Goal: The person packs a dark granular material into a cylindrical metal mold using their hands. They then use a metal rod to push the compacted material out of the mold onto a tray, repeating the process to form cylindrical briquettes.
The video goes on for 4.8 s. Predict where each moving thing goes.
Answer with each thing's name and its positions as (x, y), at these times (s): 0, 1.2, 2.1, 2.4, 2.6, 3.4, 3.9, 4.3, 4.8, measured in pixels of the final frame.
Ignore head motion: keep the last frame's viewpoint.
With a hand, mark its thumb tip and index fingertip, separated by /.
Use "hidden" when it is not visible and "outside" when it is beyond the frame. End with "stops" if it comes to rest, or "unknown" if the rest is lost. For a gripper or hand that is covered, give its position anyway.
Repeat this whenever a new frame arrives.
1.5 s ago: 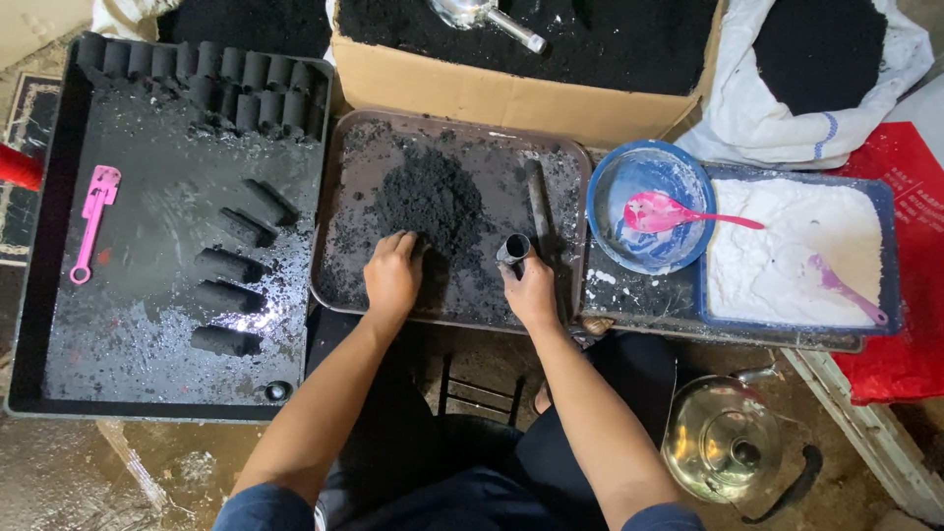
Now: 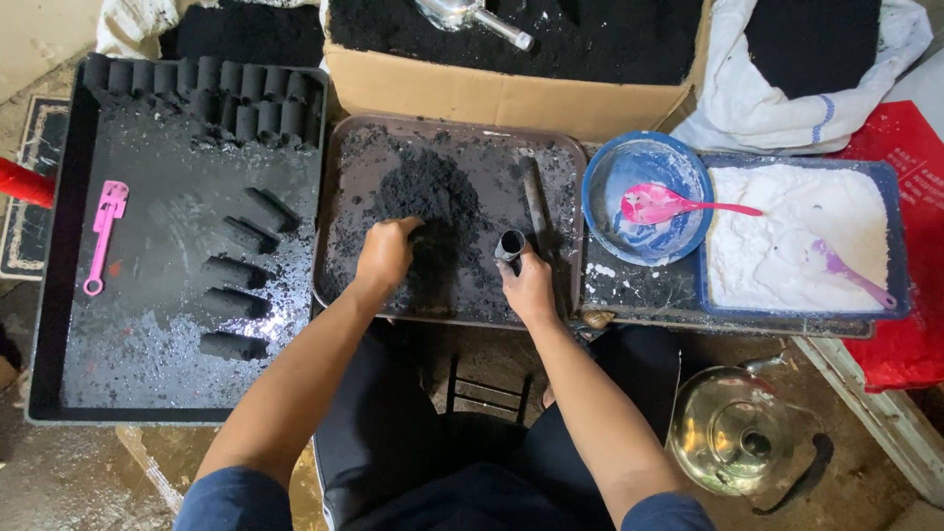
left hand: (406, 243)/(419, 228) (498, 234)/(505, 237) (504, 230)/(512, 232) (505, 238)/(508, 242) (509, 235)/(518, 238) (508, 240)/(547, 232) (431, 263)/(442, 232) (453, 278)/(404, 248) (441, 280)/(440, 260)

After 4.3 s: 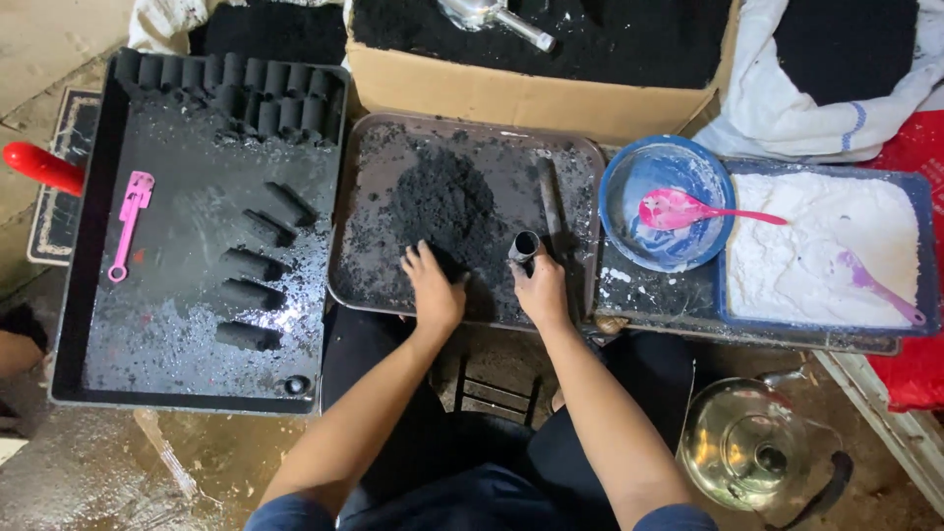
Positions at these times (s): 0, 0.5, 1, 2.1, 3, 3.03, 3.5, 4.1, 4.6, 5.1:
left hand: (467, 278)/(419, 246) (455, 279)/(455, 259) (450, 254)/(462, 240) (524, 228)/(541, 228) (520, 231)/(530, 233) (520, 231)/(530, 233) (521, 228)/(535, 231) (525, 239)/(545, 240) (528, 232)/(560, 235) (475, 276)/(498, 243)

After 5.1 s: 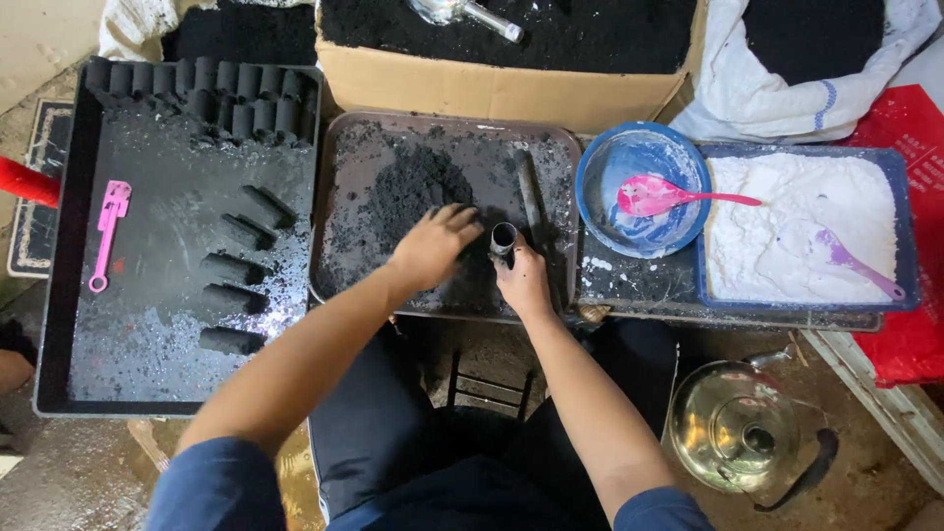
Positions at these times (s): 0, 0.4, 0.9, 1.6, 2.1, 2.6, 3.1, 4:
left hand: (454, 268)/(475, 234) (482, 275)/(491, 238) (436, 294)/(443, 240) (463, 263)/(432, 241) (420, 264)/(430, 246) (425, 211)/(445, 199) (478, 211)/(483, 215) (496, 215)/(506, 216)

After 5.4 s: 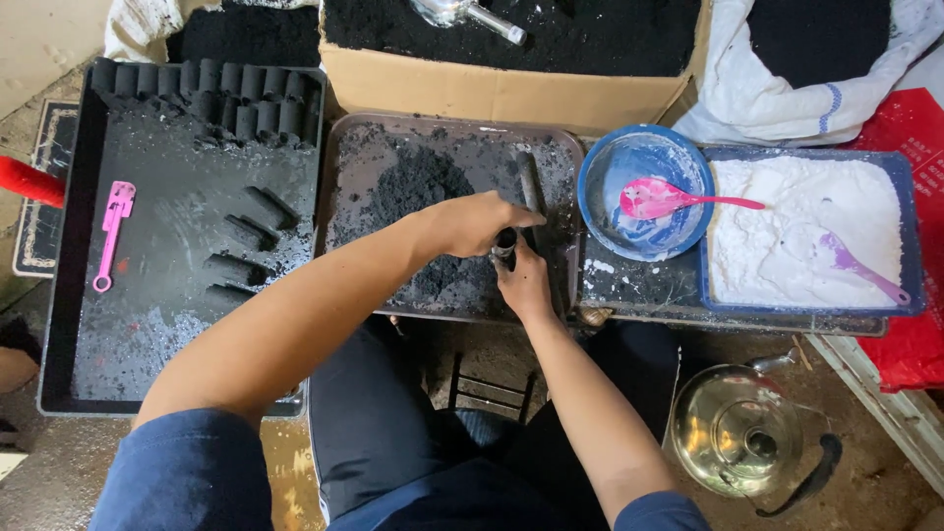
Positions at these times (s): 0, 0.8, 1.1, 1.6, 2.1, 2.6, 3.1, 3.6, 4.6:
left hand: (498, 229)/(538, 222) (474, 229)/(500, 216) (471, 255)/(493, 237) (439, 306)/(456, 267) (460, 284)/(414, 254) (441, 295)/(448, 262) (425, 296)/(451, 273) (440, 269)/(453, 249) (441, 277)/(445, 244)

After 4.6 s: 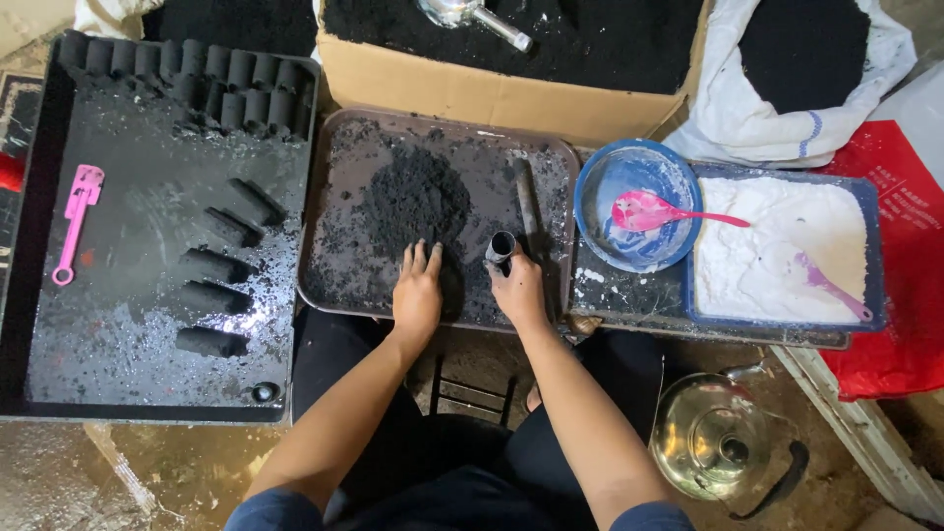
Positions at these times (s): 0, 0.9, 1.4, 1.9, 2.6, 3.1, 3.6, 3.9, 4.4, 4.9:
left hand: (432, 281)/(437, 247) (428, 251)/(437, 239) (466, 229)/(481, 226) (485, 227)/(491, 232) (494, 231)/(506, 235) (500, 241)/(519, 239) (491, 245)/(515, 238) (494, 243)/(495, 245) (458, 242)/(482, 217) (448, 299)/(466, 269)

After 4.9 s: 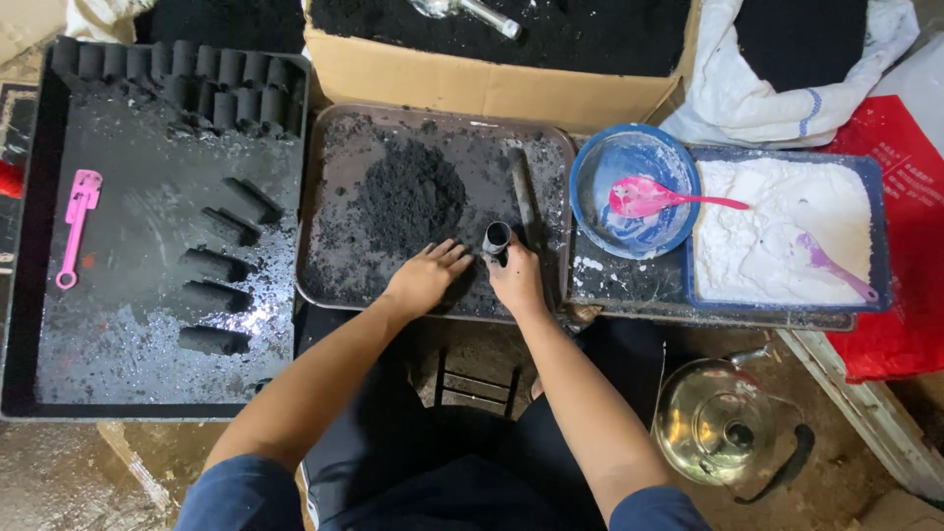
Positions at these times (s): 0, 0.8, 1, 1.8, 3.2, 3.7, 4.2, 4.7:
left hand: (448, 290)/(465, 259) (466, 264)/(432, 232) (450, 273)/(447, 249) (467, 212)/(476, 212) (494, 212)/(509, 216) (498, 224)/(513, 223) (471, 215)/(499, 201) (459, 284)/(470, 259)

